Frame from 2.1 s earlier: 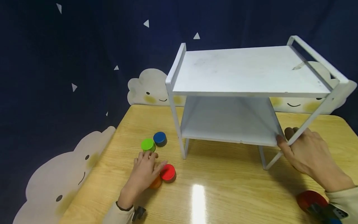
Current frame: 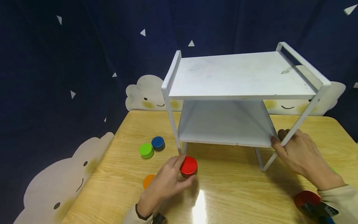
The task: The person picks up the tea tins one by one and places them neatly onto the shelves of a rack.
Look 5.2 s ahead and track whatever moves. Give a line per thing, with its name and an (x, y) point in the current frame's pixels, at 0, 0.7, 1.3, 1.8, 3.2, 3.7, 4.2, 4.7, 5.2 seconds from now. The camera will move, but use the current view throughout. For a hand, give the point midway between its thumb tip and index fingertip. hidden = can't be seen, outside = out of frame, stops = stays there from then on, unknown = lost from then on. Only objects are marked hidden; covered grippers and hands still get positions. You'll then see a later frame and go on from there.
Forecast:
red tea tin: (189, 167) (211, 154) (232, 142) (251, 133) (261, 133) stops
left hand: (192, 165) (215, 152) (235, 140) (252, 133) (263, 134) (264, 134) (259, 135) (246, 135) (216, 160)

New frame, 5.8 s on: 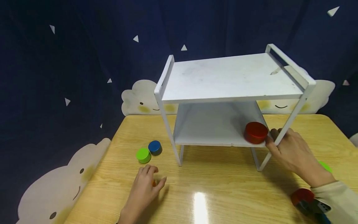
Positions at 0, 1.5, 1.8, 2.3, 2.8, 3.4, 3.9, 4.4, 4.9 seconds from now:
orange tea tin: (153, 184) (152, 183) (156, 178) (157, 178) (160, 175) (171, 166) (188, 159) (205, 144) (222, 133)
left hand: (164, 175) (158, 181) (160, 177) (161, 176) (165, 172) (177, 163) (196, 155) (212, 141) (228, 131)

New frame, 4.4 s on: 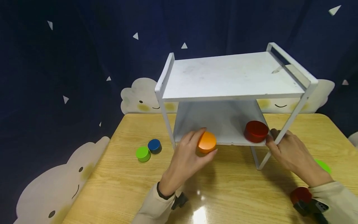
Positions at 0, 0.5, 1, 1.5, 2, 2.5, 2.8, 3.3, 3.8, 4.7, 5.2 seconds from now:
orange tea tin: (206, 143) (222, 132) (230, 129) (234, 131) stops
left hand: (212, 140) (228, 130) (236, 128) (240, 130) (241, 129) (240, 128) (239, 128) (239, 129) (237, 128) (186, 147) (150, 150)

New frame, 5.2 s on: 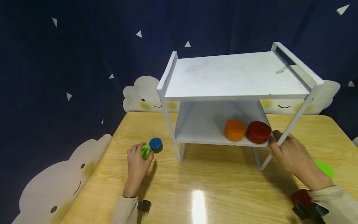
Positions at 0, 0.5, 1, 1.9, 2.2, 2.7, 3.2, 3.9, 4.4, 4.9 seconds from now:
green tea tin: (145, 152) (144, 152) (144, 152) (144, 154) (149, 154) (165, 162) (187, 165) (205, 150) (212, 130) (213, 129)
left hand: (151, 149) (147, 151) (147, 151) (148, 153) (153, 153) (170, 161) (192, 165) (210, 150) (216, 130) (217, 129)

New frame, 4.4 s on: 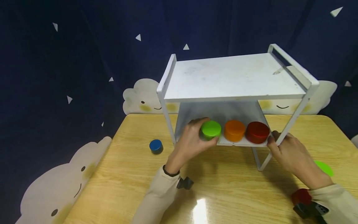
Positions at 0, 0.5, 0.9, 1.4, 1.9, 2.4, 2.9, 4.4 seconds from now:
left hand: (215, 131) (216, 130) (215, 129) (201, 137) (194, 144) (173, 150) (165, 148) (159, 144)

